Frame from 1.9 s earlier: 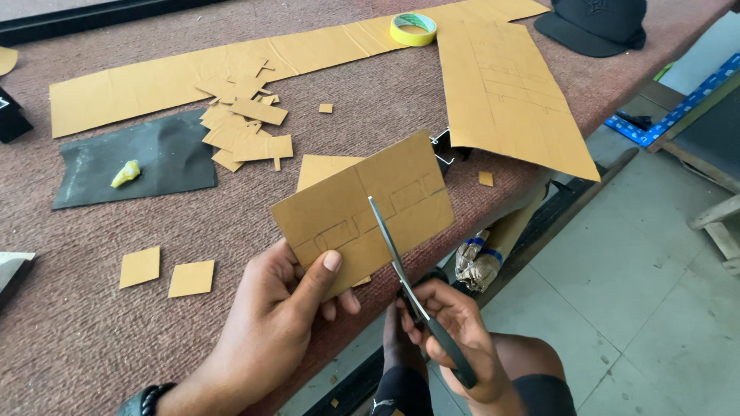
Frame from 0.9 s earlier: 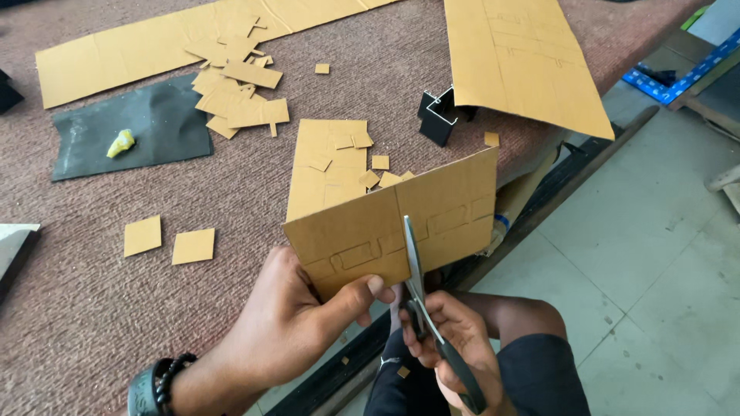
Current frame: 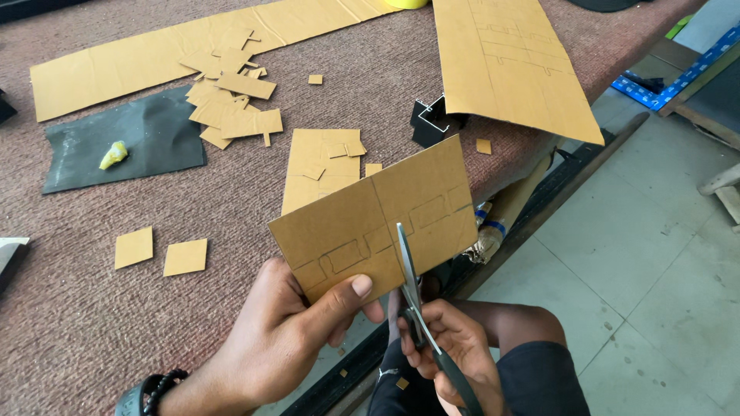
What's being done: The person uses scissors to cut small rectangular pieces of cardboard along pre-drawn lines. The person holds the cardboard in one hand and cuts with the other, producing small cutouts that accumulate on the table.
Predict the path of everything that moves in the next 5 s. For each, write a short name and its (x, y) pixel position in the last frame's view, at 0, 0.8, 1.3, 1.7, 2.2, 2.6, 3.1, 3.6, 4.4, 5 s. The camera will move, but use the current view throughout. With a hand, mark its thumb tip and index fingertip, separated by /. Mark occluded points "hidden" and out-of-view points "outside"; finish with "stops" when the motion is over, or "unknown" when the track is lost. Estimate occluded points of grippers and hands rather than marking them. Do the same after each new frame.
black-handled scissors: (421, 318) (412, 311) (400, 313) (401, 305) (401, 302) (396, 295) (383, 266) (426, 314) (417, 335) (415, 337)
pencil-marked cardboard piece: (376, 222) (370, 220) (358, 232) (364, 239) (364, 241) (363, 242) (310, 240) (345, 236) (378, 262) (380, 263)
left hand: (368, 277)/(374, 320) (365, 276)/(361, 324) (343, 252)/(360, 255) (347, 259)/(364, 253) (347, 259)/(364, 259) (348, 259)/(365, 254) (323, 234)/(340, 241) (349, 265)/(339, 226) (363, 273)/(343, 291) (364, 273)/(340, 293)
right hand: (417, 330)/(410, 320) (422, 358)/(404, 332) (414, 362)/(395, 340) (419, 358)/(395, 334) (414, 349)/(391, 333) (408, 344)/(386, 326) (392, 310)/(383, 308) (433, 328)/(424, 331) (422, 332)/(407, 347) (424, 338)/(414, 346)

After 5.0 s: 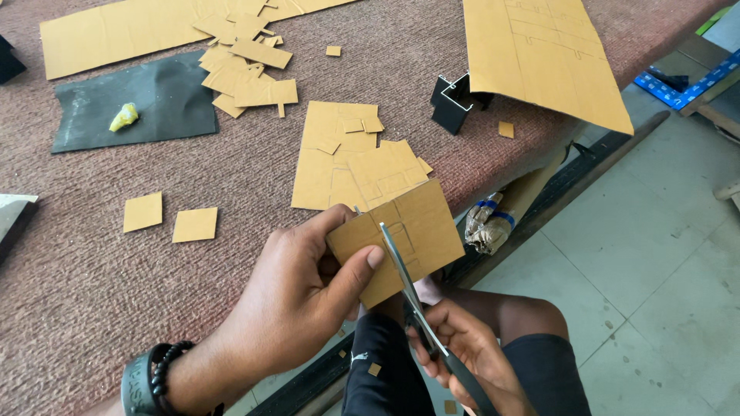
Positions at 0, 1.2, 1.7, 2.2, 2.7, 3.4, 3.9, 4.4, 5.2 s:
black-handled scissors: (421, 320) (409, 302) (406, 300) (403, 314) (450, 311) (435, 322) (434, 324) (420, 303) (415, 294)
pencil-marked cardboard piece: (397, 240) (395, 244) (394, 247) (353, 180) (328, 201) (354, 215) (361, 240) (374, 260) (371, 259)
left hand: (379, 249)/(354, 269) (378, 252)/(357, 269) (376, 248)/(368, 271) (333, 211)/(338, 218) (346, 221)/(331, 203) (354, 231)/(340, 254) (377, 257)/(376, 256) (390, 270)/(386, 279) (384, 266)/(388, 274)
right hand: (431, 322)/(420, 329) (427, 357)/(412, 332) (418, 357)/(404, 335) (412, 359)/(403, 330) (453, 307)/(450, 326) (439, 339)/(438, 336) (441, 326)/(438, 328) (439, 322)/(418, 321) (439, 348)/(417, 323)

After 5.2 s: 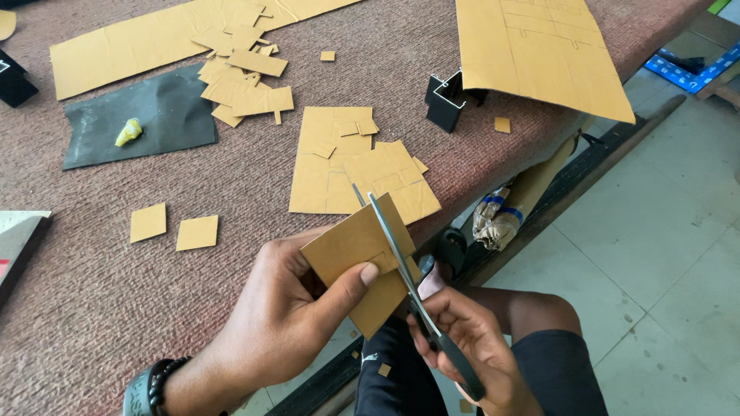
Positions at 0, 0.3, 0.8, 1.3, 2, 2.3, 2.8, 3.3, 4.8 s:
black-handled scissors: (414, 292) (412, 292) (412, 292) (416, 304) (405, 294) (405, 293) (401, 335) (405, 304) (378, 288)
pencil-marked cardboard piece: (363, 260) (363, 261) (366, 266) (365, 263) (362, 261) (363, 261) (336, 231) stops
left hand: (376, 266)/(381, 274) (376, 267)/(382, 273) (377, 270)/(360, 292) (376, 265)/(358, 291) (374, 264)/(358, 286) (373, 265)/(352, 289) (302, 208)/(314, 185) (319, 203)/(332, 184) (312, 200)/(323, 182)
right hand: (437, 345)/(418, 321) (432, 346)/(411, 326) (427, 346)/(413, 322) (421, 308)/(406, 319) (425, 340)/(403, 325) (420, 341)/(406, 321) (432, 392)/(405, 340) (434, 346)/(396, 320) (405, 332)/(375, 308)

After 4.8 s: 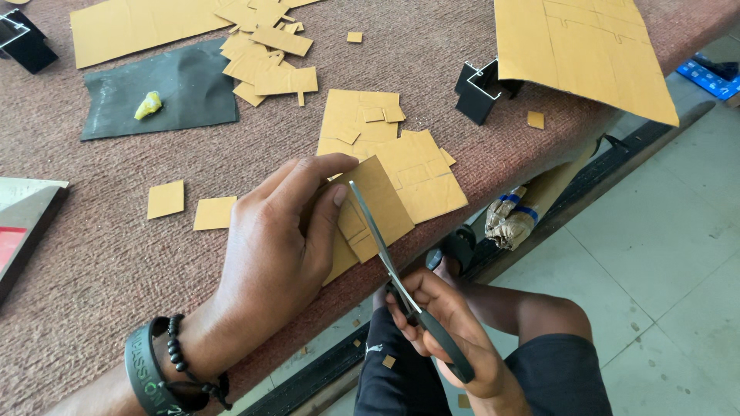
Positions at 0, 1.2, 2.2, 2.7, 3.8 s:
black-handled scissors: (397, 281) (394, 280) (402, 302) (417, 284) (403, 266)
pencil-marked cardboard piece: (364, 217) (365, 219) (332, 161) (353, 180) (381, 192)
left hand: (340, 186)/(352, 168) (340, 188)/(354, 171) (294, 167)/(278, 101) (337, 202)/(329, 191) (374, 233)/(370, 270)
right hand: (425, 329)/(391, 301) (419, 320)/(391, 308) (409, 337)/(398, 318) (422, 339)/(413, 315) (436, 320)/(398, 286)

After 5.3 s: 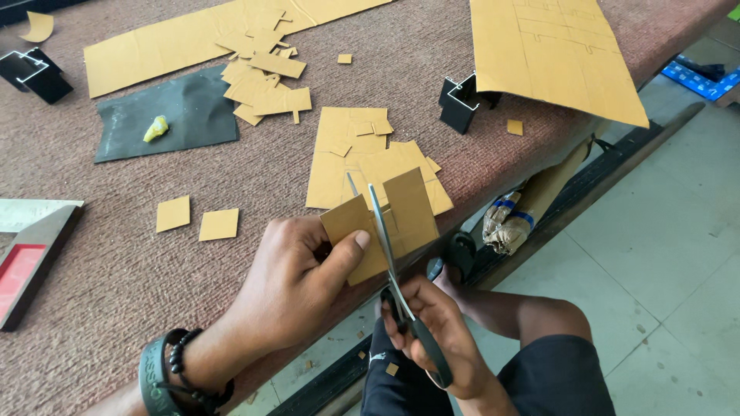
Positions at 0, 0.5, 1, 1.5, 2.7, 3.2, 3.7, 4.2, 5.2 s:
black-handled scissors: (394, 283) (390, 277) (382, 261) (383, 260) (403, 281) (441, 279) (496, 233) (496, 227) (589, 263)
pencil-marked cardboard piece: (380, 226) (378, 223) (370, 216) (370, 218) (347, 188) (303, 166) (397, 263) (408, 263) (523, 293)
cardboard rectangle with thin tab: hidden hidden hidden hidden hidden hidden hidden (359, 256) (283, 126)
left hand: (363, 235)/(320, 274) (360, 231)/(320, 271) (356, 225)/(334, 270) (357, 225)/(340, 271) (323, 193)/(320, 229) (282, 163)/(279, 200) (381, 251)/(369, 275) (374, 240)/(343, 279) (324, 108)/(317, 68)
right hand: (411, 339)/(388, 311) (404, 335)/(384, 305) (398, 317)/(381, 295) (397, 309)/(382, 294) (411, 332)/(408, 312) (440, 332)/(435, 311) (423, 292)/(432, 241) (416, 276)/(440, 213) (525, 306)/(536, 283)

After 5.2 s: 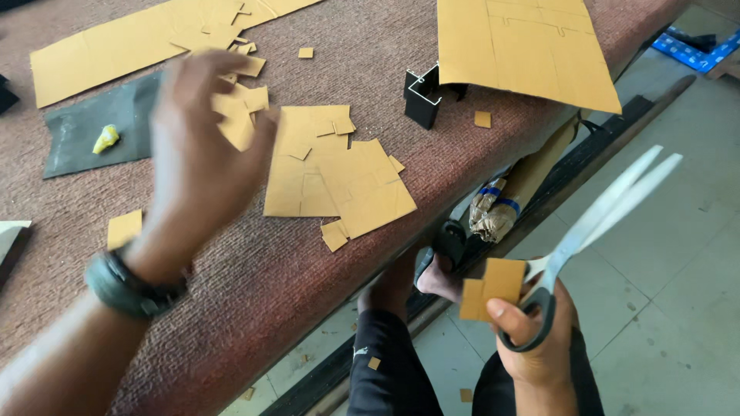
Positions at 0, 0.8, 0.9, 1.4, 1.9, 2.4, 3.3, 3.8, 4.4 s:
black-handled scissors: (560, 257) (451, 290) (437, 292) (399, 264) (397, 260) (396, 261) (397, 266) (398, 268) (398, 273)
pencil-marked cardboard piece: (495, 289) (350, 176) (357, 185) (359, 214) (356, 212) (354, 213) (354, 216) (357, 218) (361, 224)
left hand: (268, 111)/(255, 69) (317, 181)/(299, 184) (328, 192)/(312, 191) (348, 222)/(347, 198) (342, 224)/(344, 201) (343, 221)/(344, 201) (342, 222)/(342, 202) (344, 225)/(346, 206) (350, 230)/(351, 210)
right hand: (496, 303)/(508, 278) (476, 362)/(436, 309) (460, 354)/(424, 310) (412, 320)/(393, 290) (411, 315)/(394, 287) (400, 316)/(398, 296) (414, 322)/(393, 295) (412, 322)/(396, 297) (416, 334)/(392, 305)

